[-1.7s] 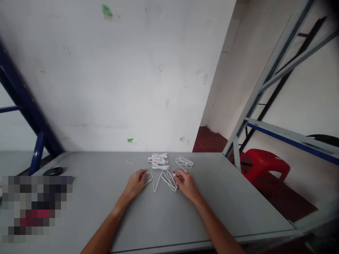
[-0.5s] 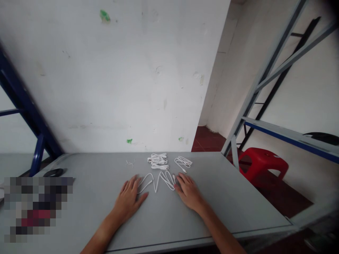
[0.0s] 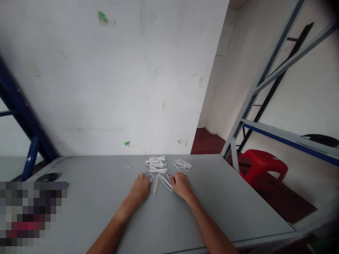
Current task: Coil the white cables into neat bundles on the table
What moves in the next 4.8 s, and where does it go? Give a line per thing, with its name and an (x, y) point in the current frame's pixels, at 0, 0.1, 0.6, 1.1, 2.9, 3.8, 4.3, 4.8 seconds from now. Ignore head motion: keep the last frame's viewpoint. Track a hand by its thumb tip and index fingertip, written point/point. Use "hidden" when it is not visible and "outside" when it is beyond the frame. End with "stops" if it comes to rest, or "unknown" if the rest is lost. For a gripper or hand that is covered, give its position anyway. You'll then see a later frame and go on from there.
white cable: (160, 182) (161, 181) (163, 183) (162, 181) (159, 173) (160, 178) (160, 168) (159, 173)
left hand: (148, 181)/(149, 183) (148, 179)/(149, 183) (154, 177)/(153, 183) (152, 175)/(153, 180) (136, 171)/(133, 178) unknown
right hand: (172, 177)/(173, 180) (174, 176)/(173, 180) (173, 178)/(173, 180) (169, 175)/(170, 177) (183, 167)/(184, 174) (171, 171)/(172, 177) (200, 166)/(198, 173) (183, 166)/(183, 172)

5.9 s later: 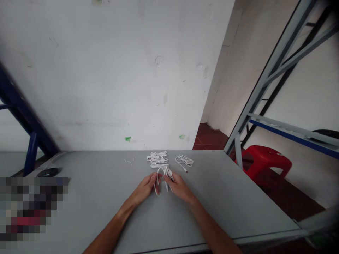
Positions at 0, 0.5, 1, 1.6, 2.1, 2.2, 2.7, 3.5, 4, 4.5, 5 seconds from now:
white cable: (164, 178) (164, 180) (160, 183) (159, 182) (163, 176) (163, 176) (166, 173) (166, 172) (168, 171) (168, 171) (164, 173)
thin white twist tie: (128, 162) (128, 162) (128, 162) (128, 162) (128, 161) (128, 162) (142, 170) (161, 184) (165, 181) stops
thin white twist tie: (131, 161) (131, 161) (131, 161) (131, 161) (133, 160) (133, 160) (146, 178) (137, 179) (132, 178) (128, 178) (128, 178)
left hand: (157, 174)/(162, 182) (161, 176)/(163, 185) (162, 177)/(160, 183) (156, 172)/(155, 173) (131, 168)/(132, 167) (131, 169)/(133, 168) (142, 170)/(135, 174) (158, 186)/(157, 192) (150, 180)/(148, 182) (163, 181)/(162, 182) (160, 185)/(164, 185)
right hand: (164, 176)/(163, 178) (162, 178)/(160, 183) (157, 190)/(160, 183) (161, 185)/(161, 187) (165, 180)/(165, 184) (165, 180)/(165, 185) (166, 176)/(167, 183) (167, 174)/(168, 179) (167, 174)/(170, 181) (168, 172)/(168, 180) (165, 176)/(163, 177)

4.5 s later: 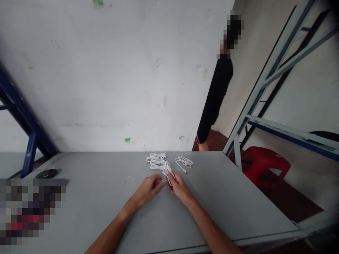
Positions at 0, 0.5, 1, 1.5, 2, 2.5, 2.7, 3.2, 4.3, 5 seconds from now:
white cable: (168, 172) (163, 175) (164, 177) (164, 177) (164, 181) (164, 182) (164, 182) (164, 183) (162, 189) (161, 185)
left hand: (163, 182)/(162, 184) (160, 186)/(163, 186) (163, 190)/(168, 187) (159, 185)/(165, 183) (161, 182)/(162, 181) (163, 182)/(162, 179) (163, 181)/(162, 181) (163, 179)/(162, 181) (163, 186)/(160, 185) (165, 184)/(162, 174)
right hand: (167, 173)/(167, 181) (165, 177)/(162, 178) (165, 178)/(163, 178) (165, 177)/(162, 175) (164, 177)/(161, 183) (164, 180)/(164, 179) (165, 181)/(165, 178) (163, 181)/(164, 180) (161, 185)/(160, 188) (164, 180)/(163, 183)

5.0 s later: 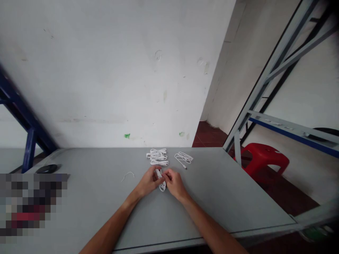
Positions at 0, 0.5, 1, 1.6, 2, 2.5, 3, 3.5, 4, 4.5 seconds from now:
white cable: (161, 180) (160, 176) (161, 170) (161, 169) (161, 168) (162, 168) (162, 170) stops
thin white twist tie: (162, 178) (160, 174) (160, 172) (161, 171) (161, 171) (161, 171) (161, 173) stops
left hand: (165, 179)/(162, 170) (164, 174)/(161, 172) (160, 175)/(161, 171) (161, 173)/(163, 172) (162, 172)/(164, 173) (161, 173)/(163, 174) (162, 174)/(164, 175) (156, 176)/(158, 178) (158, 176)/(157, 183) (161, 170)/(158, 179)

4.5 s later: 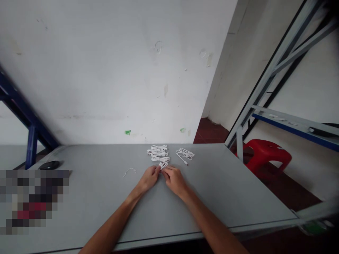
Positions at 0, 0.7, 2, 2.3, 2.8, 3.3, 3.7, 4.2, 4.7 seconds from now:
right hand: (165, 172)/(162, 177) (165, 176)/(160, 172) (163, 168)/(163, 174) (164, 167)/(165, 173) (164, 167)/(164, 168) (165, 168)/(166, 173) (169, 162)/(169, 168) (169, 164)/(167, 167) (166, 169)/(162, 170)

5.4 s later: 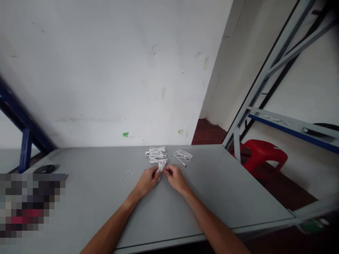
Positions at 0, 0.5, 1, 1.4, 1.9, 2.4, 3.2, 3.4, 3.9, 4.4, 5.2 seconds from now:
white cable: (161, 169) (160, 160) stops
white cable: (183, 156) (183, 156) (183, 156) (183, 156) (183, 156) (178, 158) (165, 180) (166, 180) (165, 178) (165, 180) (163, 179)
left hand: (161, 172)/(161, 176) (159, 162)/(160, 160) (160, 190)/(157, 172) unknown
right hand: (164, 169)/(164, 172) (175, 161)/(173, 164) (168, 180)/(168, 173) (166, 190)/(168, 172) (177, 167)/(179, 159) (179, 161)/(181, 159) (164, 178)/(160, 175) (165, 177)/(161, 172) (170, 171)/(163, 172) (167, 175)/(167, 167) (162, 186)/(163, 179)

